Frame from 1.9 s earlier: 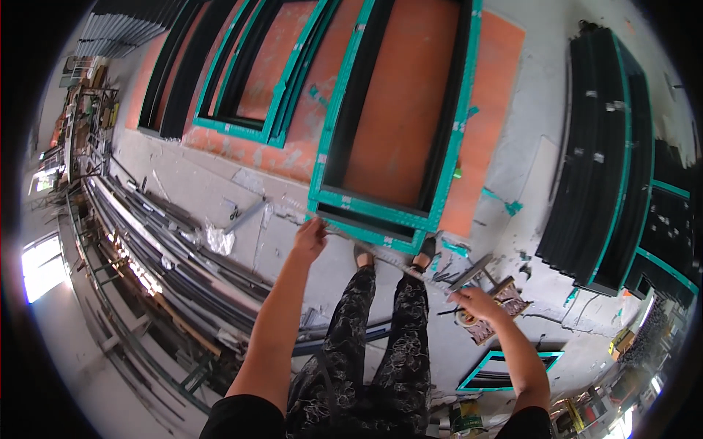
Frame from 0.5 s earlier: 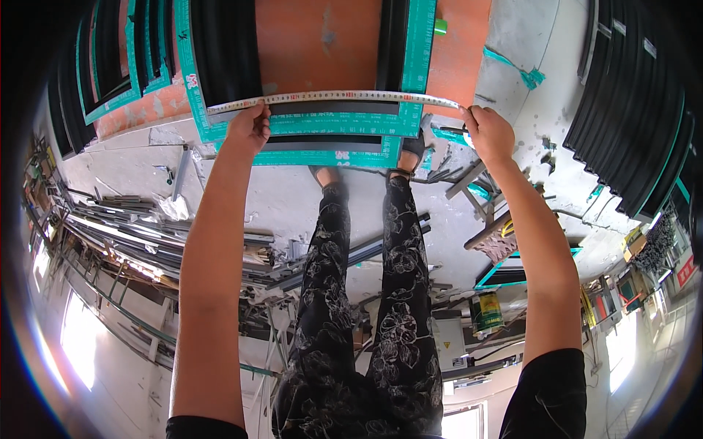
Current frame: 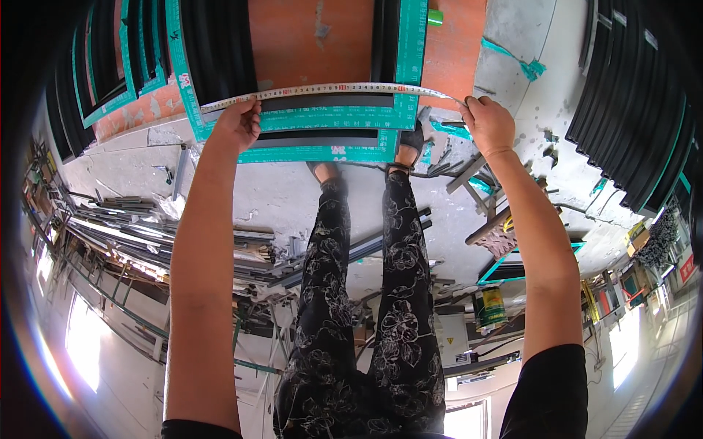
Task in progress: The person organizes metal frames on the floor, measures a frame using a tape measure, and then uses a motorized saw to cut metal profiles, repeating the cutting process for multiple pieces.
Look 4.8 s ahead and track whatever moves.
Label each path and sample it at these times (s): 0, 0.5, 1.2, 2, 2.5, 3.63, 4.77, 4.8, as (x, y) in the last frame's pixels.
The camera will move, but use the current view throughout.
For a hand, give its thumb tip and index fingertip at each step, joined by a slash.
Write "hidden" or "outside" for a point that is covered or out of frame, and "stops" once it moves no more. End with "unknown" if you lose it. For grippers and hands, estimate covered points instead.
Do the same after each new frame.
white tape measure: (470, 124) (470, 119) (400, 284) (309, 391) (328, 410) (395, 376) stops
left hand: (253, 97)/(257, 101) (252, 96)/(255, 102) (349, 208)/(347, 209) (397, 303)/(394, 300) (359, 388)/(352, 387) (428, 346)/(425, 341) (390, 355)/(388, 355) (389, 356)/(388, 355)
right hand: (462, 105)/(473, 109) (461, 105)/(471, 106) (389, 249)/(398, 257) (326, 372)/(308, 360) (340, 392)/(337, 392) (343, 386)/(344, 384) (344, 427)/(344, 431) (345, 428)/(346, 431)

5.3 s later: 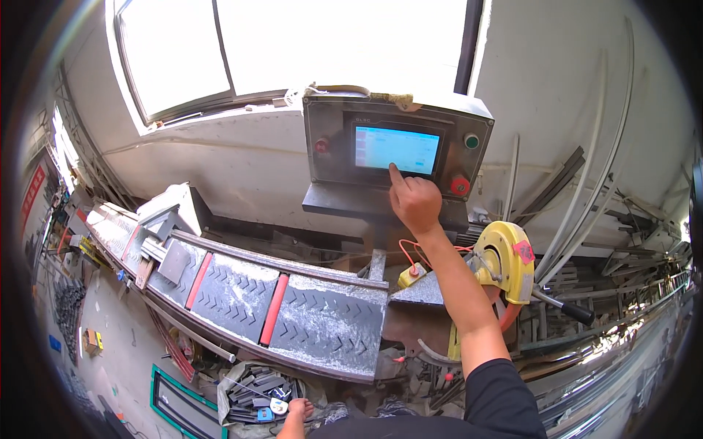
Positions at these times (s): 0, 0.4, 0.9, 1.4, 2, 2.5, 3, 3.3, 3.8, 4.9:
left hand: (306, 400)/(308, 401) (305, 393)/(308, 394) (308, 399)/(311, 400) (309, 397)/(312, 398) (312, 398)/(316, 399) (319, 397)/(322, 398) (321, 388)/(324, 389) (321, 388)/(324, 389) (321, 392)/(323, 393) (318, 393)/(320, 394)
right hand: (398, 185)/(393, 166) (399, 182)/(392, 160) (396, 186)/(387, 164) (406, 183)/(405, 162) (410, 178)/(415, 154) (377, 187)/(369, 166) (389, 178)/(386, 151) (388, 182)/(385, 165) (393, 180)/(391, 166) (413, 188)/(409, 172)

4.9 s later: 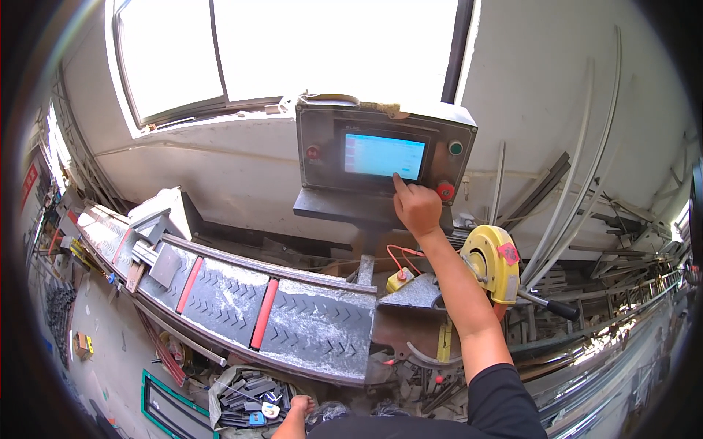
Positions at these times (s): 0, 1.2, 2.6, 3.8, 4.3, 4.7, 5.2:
left hand: (309, 397)/(312, 398) (316, 391)/(319, 393) (303, 396)/(301, 399) (363, 392)/(362, 395) (331, 408)/(325, 405) (333, 433)/(328, 420) outside/(357, 438)
right hand: (400, 193)/(396, 178) (408, 192)/(404, 183) (390, 218)/(390, 221) outside outside outside outside

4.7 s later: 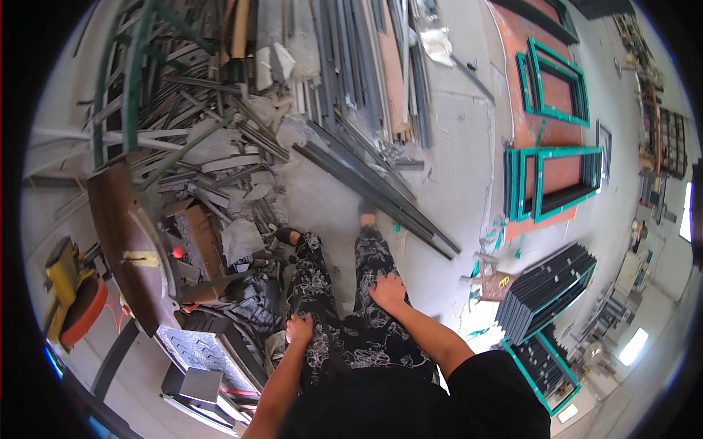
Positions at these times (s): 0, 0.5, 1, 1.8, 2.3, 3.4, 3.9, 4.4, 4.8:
long dark gray metal profile: (373, 199) (373, 199) (373, 199) (369, 197) (349, 214) (294, 271) (224, 307) (151, 248) (132, 261)
left hand: (310, 315)/(296, 319) (335, 287)/(314, 276) (319, 294)/(306, 290) (319, 294)/(304, 288) (321, 291)/(309, 289) (262, 341)/(251, 323) (192, 343)/(190, 336) (177, 313)/(178, 301) (177, 313)/(177, 303)
right hand: (371, 290)/(380, 281) (379, 266)/(387, 266) (368, 228)/(369, 227) (374, 197)/(374, 194) (363, 222)/(363, 216) (359, 257)/(358, 236) (264, 289)/(248, 270) (145, 242)/(136, 243) (99, 281)/(92, 282)

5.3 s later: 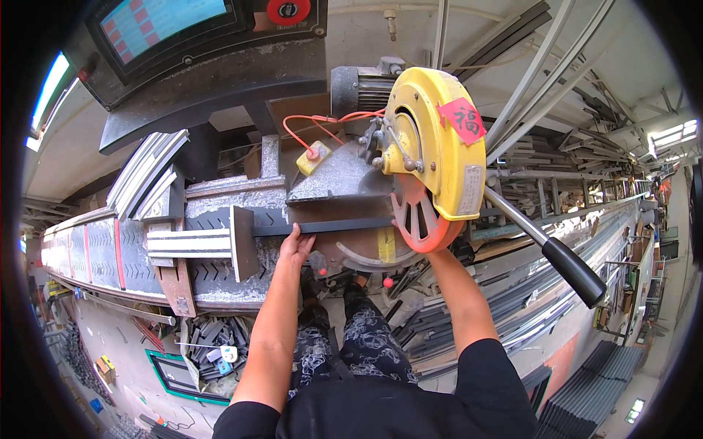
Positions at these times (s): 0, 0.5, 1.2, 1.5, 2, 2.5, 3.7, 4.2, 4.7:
long dark gray metal profile: (387, 222) (386, 234) (329, 265) (256, 243) (275, 232) (276, 233) (383, 218) (375, 205) (391, 183)
left hand: (294, 223)/(303, 223) (293, 243)/(303, 240) (207, 279)/(215, 271) (150, 265)/(161, 261) (152, 239)/(162, 238) (141, 233)/(151, 235) (295, 213)/(301, 213) (286, 209)/(289, 222) (272, 205)/(267, 186)
right hand: (406, 203)/(409, 202) (408, 212)/(406, 203) (339, 267)/(337, 255) (247, 249)/(253, 240) (236, 242)/(245, 226) (235, 243)/(241, 235) (404, 211)/(401, 200) (409, 250)/(410, 247) (401, 300)/(402, 300)

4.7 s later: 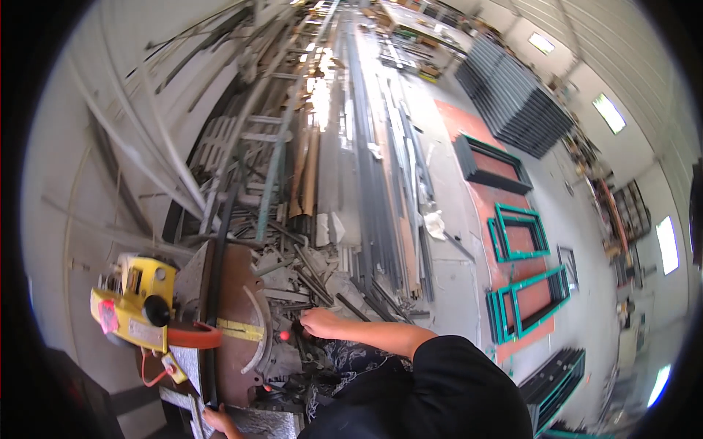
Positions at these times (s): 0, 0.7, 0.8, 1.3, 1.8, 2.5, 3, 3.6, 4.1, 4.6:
long dark gray metal profile: (211, 296) (196, 359) (190, 371) (181, 387) (175, 386) (179, 404) (194, 384) (198, 373) (196, 382) (155, 301)
yellow chop saw head with handle: (137, 307) (137, 307) (137, 307) (139, 311) (160, 320) (217, 303) (204, 313) (204, 310) (206, 310) (142, 327)
left hand: (221, 406)/(205, 406) (223, 403)/(213, 405) (224, 404)/(216, 406) (224, 404)/(217, 406) (225, 404)/(218, 406) (222, 400)/(220, 400) (221, 403)/(216, 405) (223, 403)/(214, 404) (222, 403)/(213, 404) (241, 407)/(239, 410)
right hand: (306, 327)/(308, 325) (352, 268)/(350, 264) (323, 241)/(318, 233) (144, 341)/(163, 311) (227, 362)/(203, 318) (322, 325)/(325, 311) (317, 331)/(319, 319) (317, 330)/(316, 320) (313, 330)/(312, 319) (189, 355)/(203, 314)

